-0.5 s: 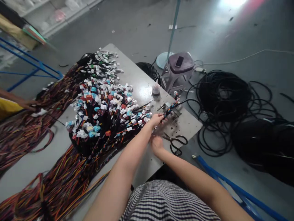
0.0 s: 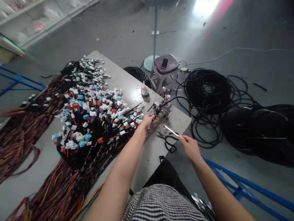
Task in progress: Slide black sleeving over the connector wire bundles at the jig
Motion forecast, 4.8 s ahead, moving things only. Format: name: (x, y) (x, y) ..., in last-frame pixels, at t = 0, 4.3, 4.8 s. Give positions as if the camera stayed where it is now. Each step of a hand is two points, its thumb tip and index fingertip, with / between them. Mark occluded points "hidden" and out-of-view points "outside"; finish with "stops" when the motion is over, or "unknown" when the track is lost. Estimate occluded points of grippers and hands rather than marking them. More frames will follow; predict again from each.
wire harness with connectors: (158, 110) outside (92, 204)
left hand: (156, 115)/(157, 115) outside unknown

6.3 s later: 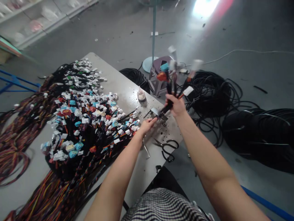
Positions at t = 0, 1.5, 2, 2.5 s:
wire harness with connectors: (166, 108) (152, 114) (147, 120) (162, 125)
black scissors: (166, 148) (166, 146) (162, 136) (169, 143)
left hand: (157, 116)/(154, 123) (149, 111)/(154, 121) (144, 119)/(148, 130) (161, 136)/(160, 141)
right hand: (161, 91)/(164, 94) (163, 150)/(170, 151) (153, 131)/(157, 139) (161, 144)/(162, 136)

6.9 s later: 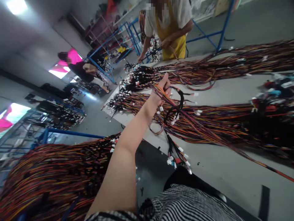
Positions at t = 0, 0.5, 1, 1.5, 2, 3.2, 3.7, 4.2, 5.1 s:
wire harness with connectors: (193, 122) (177, 124) outside hidden hidden hidden hidden hidden hidden
left hand: (165, 72)/(171, 84) (138, 72)/(145, 81) outside unknown

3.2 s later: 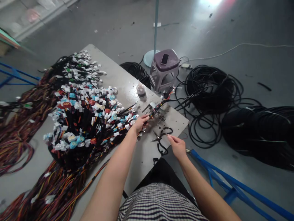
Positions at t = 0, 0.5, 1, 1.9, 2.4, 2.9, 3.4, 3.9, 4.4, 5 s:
wire harness with connectors: (153, 112) (153, 112) (153, 112) (152, 104) stops
thin metal rod: (164, 134) (153, 121) (151, 114) stops
long black sleeving tube: (179, 99) (179, 99) (179, 99) (187, 129) (206, 141) (203, 109) (208, 112) (202, 132) (209, 106) (228, 101)
left hand: (151, 118)/(152, 116) (150, 116)/(152, 117) (147, 110)/(151, 119) (164, 118)/(165, 119) unknown
right hand: (169, 136)/(166, 136) (160, 117)/(157, 122) (153, 133)/(155, 129) (216, 109)/(204, 115) (253, 108)/(251, 117) (208, 111)/(206, 117) (210, 124)/(202, 128) (213, 111)/(215, 112) (207, 115)/(204, 117) (292, 100)/(271, 109)

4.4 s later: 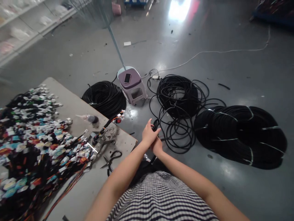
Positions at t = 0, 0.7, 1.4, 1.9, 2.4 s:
long black sleeving tube: (156, 125) (164, 122) (182, 121) (166, 128) hidden
left hand: (157, 128)/(150, 120) (157, 127)/(153, 130) (179, 124)/(180, 122) (118, 79)/(117, 81) unknown
right hand: (151, 137)/(150, 138) (183, 129)/(181, 133) (194, 139)/(190, 137) unknown

